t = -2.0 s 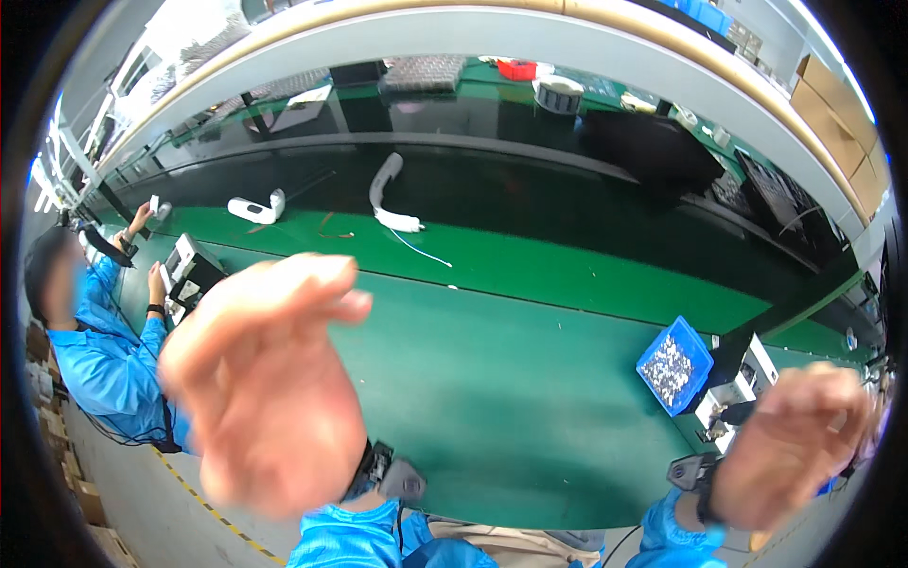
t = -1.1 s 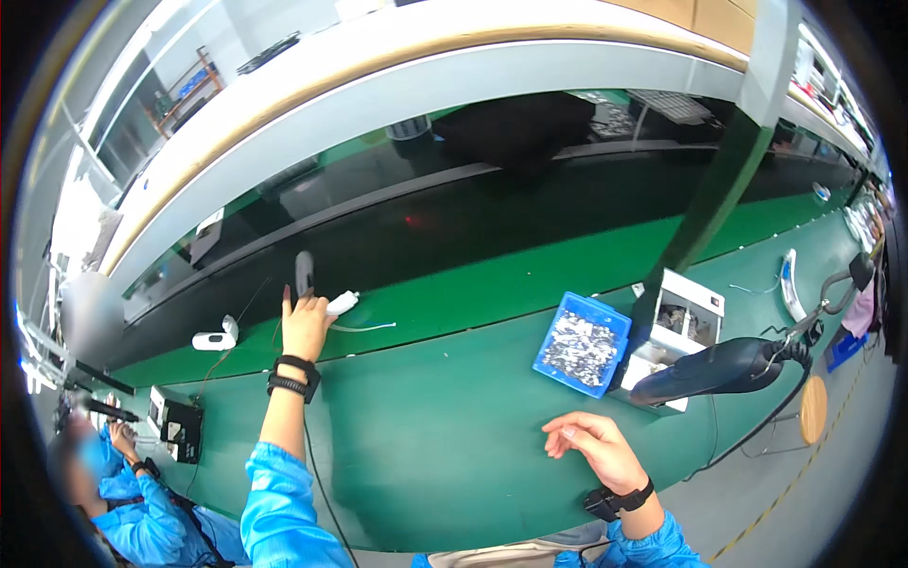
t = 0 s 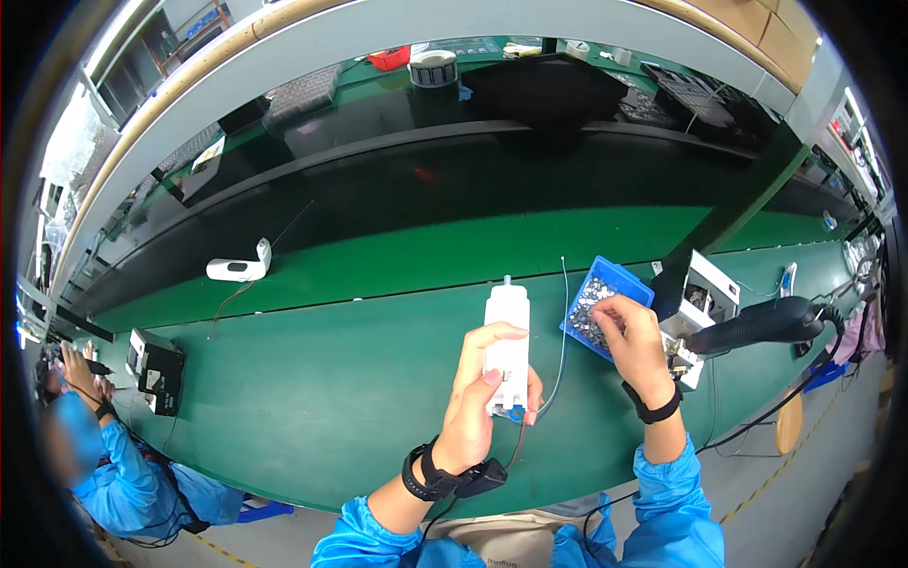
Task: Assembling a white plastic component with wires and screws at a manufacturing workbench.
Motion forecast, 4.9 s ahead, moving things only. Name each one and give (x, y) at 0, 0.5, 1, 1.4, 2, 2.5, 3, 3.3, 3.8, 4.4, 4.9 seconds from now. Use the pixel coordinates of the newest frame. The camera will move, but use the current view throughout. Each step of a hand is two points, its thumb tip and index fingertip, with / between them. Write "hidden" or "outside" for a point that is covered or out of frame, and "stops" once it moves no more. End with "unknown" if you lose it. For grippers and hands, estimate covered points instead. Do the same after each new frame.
white curved plastic component with wires: (506, 352) (545, 363) (558, 348) (571, 340) (632, 344) (640, 336) (590, 348) (569, 345) (563, 344) (567, 343) (573, 347)
black electric screwdriver: (759, 325) (759, 325) (759, 325) (759, 325) (772, 341) (755, 347) (775, 351) (732, 342) (709, 345) (715, 344) (777, 364)
small metal clip: (592, 312) (554, 370) (544, 364) hidden hidden hidden hidden hidden hidden hidden hidden
left hand: (497, 365)/(517, 330) (518, 366)/(557, 330) (534, 354)/(554, 311) (549, 363)/(553, 307) (540, 365)/(545, 320) (549, 356)/(552, 315) (558, 351)/(570, 313) (559, 348)/(570, 312) (554, 346)/(567, 313) (555, 354)/(570, 317) (548, 348)/(558, 306)
right hand: (602, 318)/(601, 314) (575, 387)/(568, 364) (562, 385)/(556, 364) (659, 398)/(672, 359) (798, 365)/(746, 329) (793, 371)/(727, 338) (851, 372)/(743, 299) (852, 369)/(691, 288) (841, 360)/(662, 295) (816, 375)/(661, 320) (820, 388)/(766, 340)

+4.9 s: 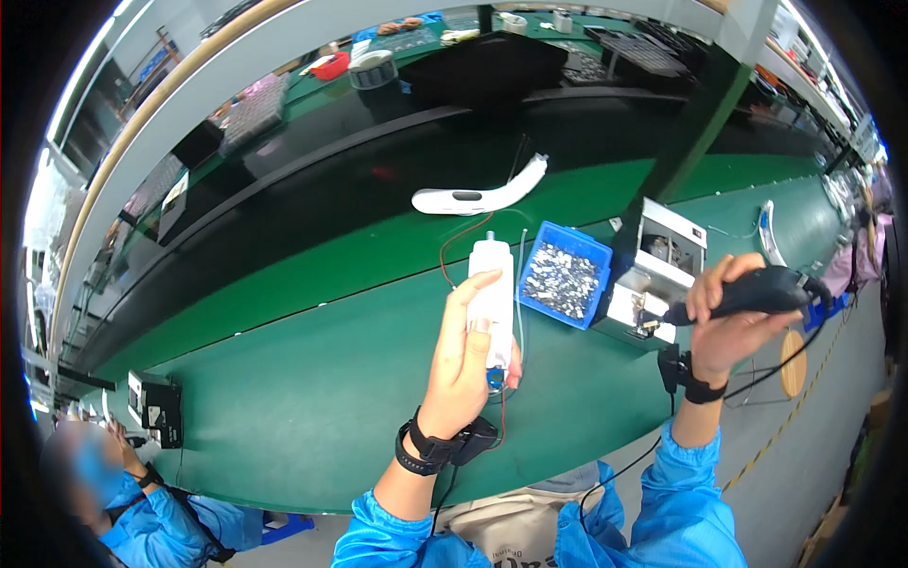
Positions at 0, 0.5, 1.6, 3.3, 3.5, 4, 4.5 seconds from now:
white curved plastic component with wires: (491, 310) (500, 316) (541, 318) (336, 222) (564, 109) stops
black electric screwdriver: (745, 295) (724, 309) (658, 391) (698, 381) (683, 326) (710, 276) (710, 276)
left hand: (485, 317)/(494, 273) (509, 342)/(500, 291) (537, 370)/(550, 312) (381, 282)/(375, 236) (420, 317)/(416, 283) (435, 331)/(444, 330) (436, 327)/(446, 326)
right hand: (806, 317)/(732, 274) (791, 320)/(713, 296) (792, 406)/(703, 379) (756, 388)/(658, 360) (720, 337)/(645, 306) (560, 322)/(553, 302) (566, 269)/(566, 268)

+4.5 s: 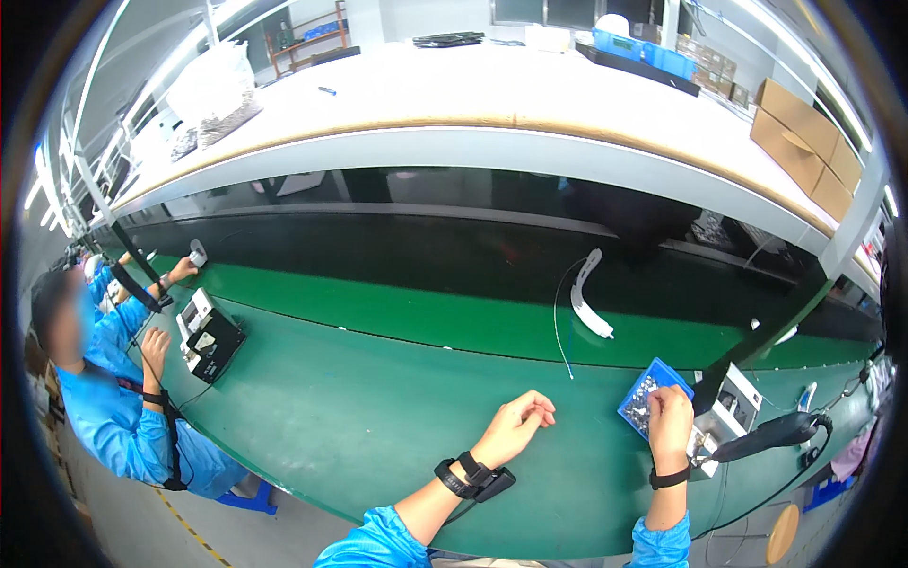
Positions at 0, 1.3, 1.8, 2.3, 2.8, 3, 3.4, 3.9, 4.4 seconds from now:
left hand: (544, 409)/(551, 412) (552, 420)/(548, 435) (546, 418)/(544, 428) (555, 422)/(553, 430) stops
right hand: (655, 400)/(655, 400) (550, 423)/(550, 428) (557, 420)/(552, 422) (774, 487)/(641, 564) (708, 519)/(619, 543) (711, 527)/(601, 538) outside/(599, 563) (690, 553)/(619, 547) outside

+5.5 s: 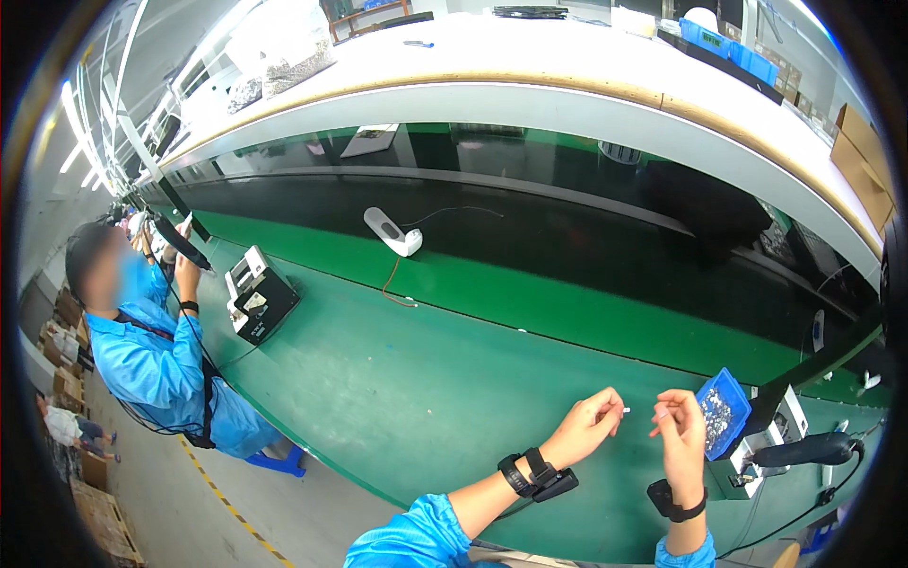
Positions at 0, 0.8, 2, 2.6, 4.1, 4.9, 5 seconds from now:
small metal clip: (626, 410) (621, 424) (631, 420) (619, 423) (619, 424) (615, 422) (612, 425)
right hand: (662, 407)/(660, 399) (630, 425)/(627, 424) (638, 415)/(631, 422) (625, 423)/(618, 426) unknown

